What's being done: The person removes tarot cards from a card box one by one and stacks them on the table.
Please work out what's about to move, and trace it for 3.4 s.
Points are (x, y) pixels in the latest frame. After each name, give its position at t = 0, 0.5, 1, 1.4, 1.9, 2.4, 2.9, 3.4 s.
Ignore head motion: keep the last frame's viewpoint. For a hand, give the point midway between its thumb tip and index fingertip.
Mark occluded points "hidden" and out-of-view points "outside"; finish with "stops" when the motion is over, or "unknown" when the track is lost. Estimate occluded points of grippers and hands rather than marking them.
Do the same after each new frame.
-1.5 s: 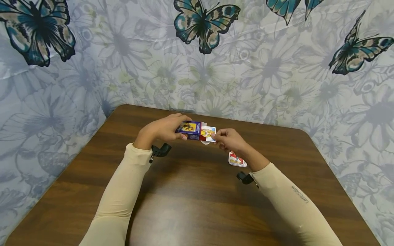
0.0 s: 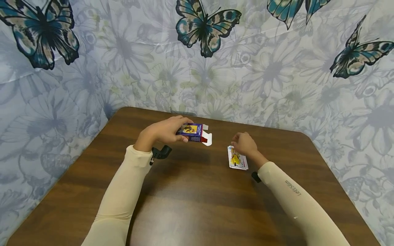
white card with printed text: hidden hidden (204, 132) (207, 135) (224, 140) (236, 154) (237, 157) (237, 158)
right hand: (232, 142) (204, 138) (204, 140) (211, 141) (231, 133) (239, 144) (237, 147) (231, 143)

